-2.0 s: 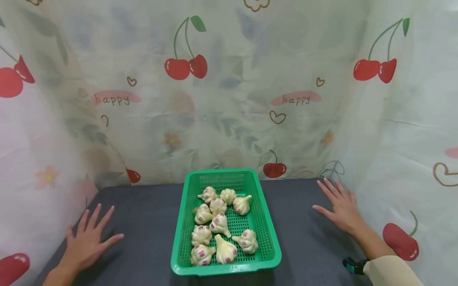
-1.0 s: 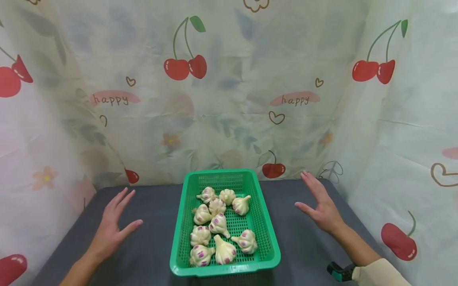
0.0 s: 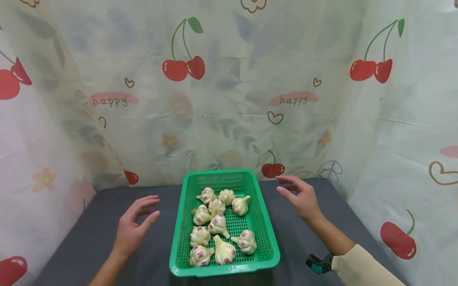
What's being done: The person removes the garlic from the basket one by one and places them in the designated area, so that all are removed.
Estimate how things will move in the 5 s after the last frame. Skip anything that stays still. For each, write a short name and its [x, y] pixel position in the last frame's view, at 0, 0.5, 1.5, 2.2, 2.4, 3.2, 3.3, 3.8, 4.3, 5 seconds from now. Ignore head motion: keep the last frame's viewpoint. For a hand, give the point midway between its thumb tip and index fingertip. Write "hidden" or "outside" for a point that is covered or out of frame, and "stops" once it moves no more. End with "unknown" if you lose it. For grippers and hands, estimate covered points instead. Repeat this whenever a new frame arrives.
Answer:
left hand: [161, 204] [173, 207] [183, 212] stops
right hand: [276, 183] [259, 182] [244, 182] [230, 183] [228, 185] [217, 211] [216, 213] [217, 220] [217, 224] [221, 222]

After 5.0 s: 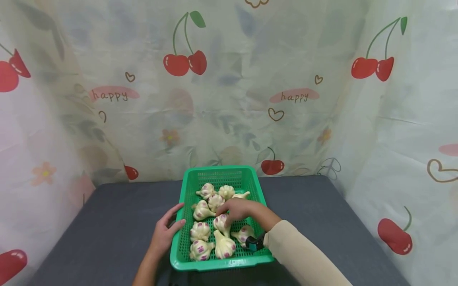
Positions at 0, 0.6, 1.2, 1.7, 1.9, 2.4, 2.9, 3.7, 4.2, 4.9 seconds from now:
white garlic bulb with purple marks: [222, 222] [230, 216] [240, 196] [251, 176] [255, 176] [268, 175] [273, 182] [272, 189] stops
right hand: [221, 218] [229, 211] [239, 191] [251, 174] [256, 173] [270, 172] [274, 179] [273, 186] [275, 186] [278, 189]

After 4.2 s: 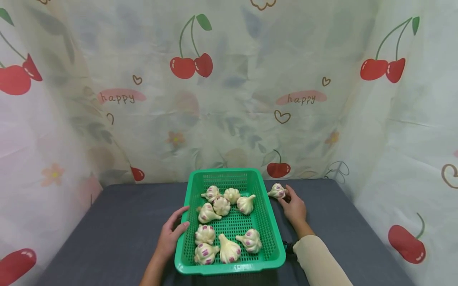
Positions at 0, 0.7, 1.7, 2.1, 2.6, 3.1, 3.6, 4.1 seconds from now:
right hand: [281, 190] [284, 192] [284, 168] [276, 161] [257, 161] [244, 168] [237, 181] [233, 193]

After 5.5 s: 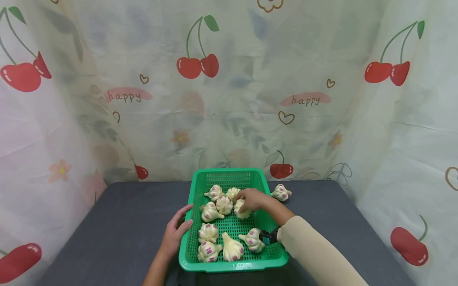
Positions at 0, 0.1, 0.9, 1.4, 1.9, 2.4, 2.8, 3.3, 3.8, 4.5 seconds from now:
white garlic bulb with purple marks: [243, 208] [242, 207] [250, 191] [259, 177] [269, 177] [281, 181] [288, 186] [296, 190] stops
right hand: [237, 204] [237, 203] [246, 187] [255, 173] [266, 172] [278, 177] [286, 182] [295, 186] [298, 187] [298, 188]

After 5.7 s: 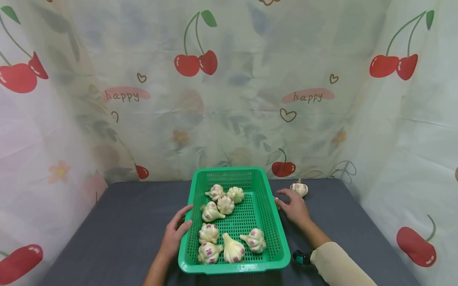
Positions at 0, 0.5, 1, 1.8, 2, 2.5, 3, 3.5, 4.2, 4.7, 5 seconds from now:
white garlic bulb with purple marks: [277, 203] [277, 201] [279, 197] stops
right hand: [275, 194] [273, 197] [279, 193] [284, 188] [286, 184] [281, 170] [268, 162] [248, 164] [238, 176] [236, 181] [234, 184]

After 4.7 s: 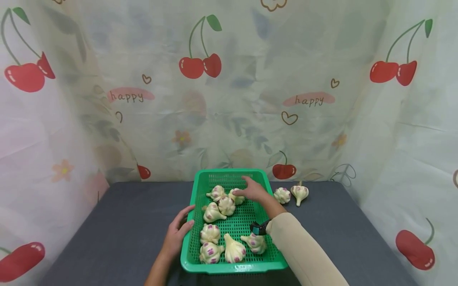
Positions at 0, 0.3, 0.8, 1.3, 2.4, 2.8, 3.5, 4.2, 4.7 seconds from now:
white garlic bulb with purple marks: [237, 196] [237, 196] [235, 198] [234, 204] [242, 188] [254, 182] [279, 183] [302, 200] [317, 207]
right hand: [238, 182] [236, 185] [232, 194] [232, 203] [239, 187] [249, 181] [275, 180] [299, 198] [313, 204]

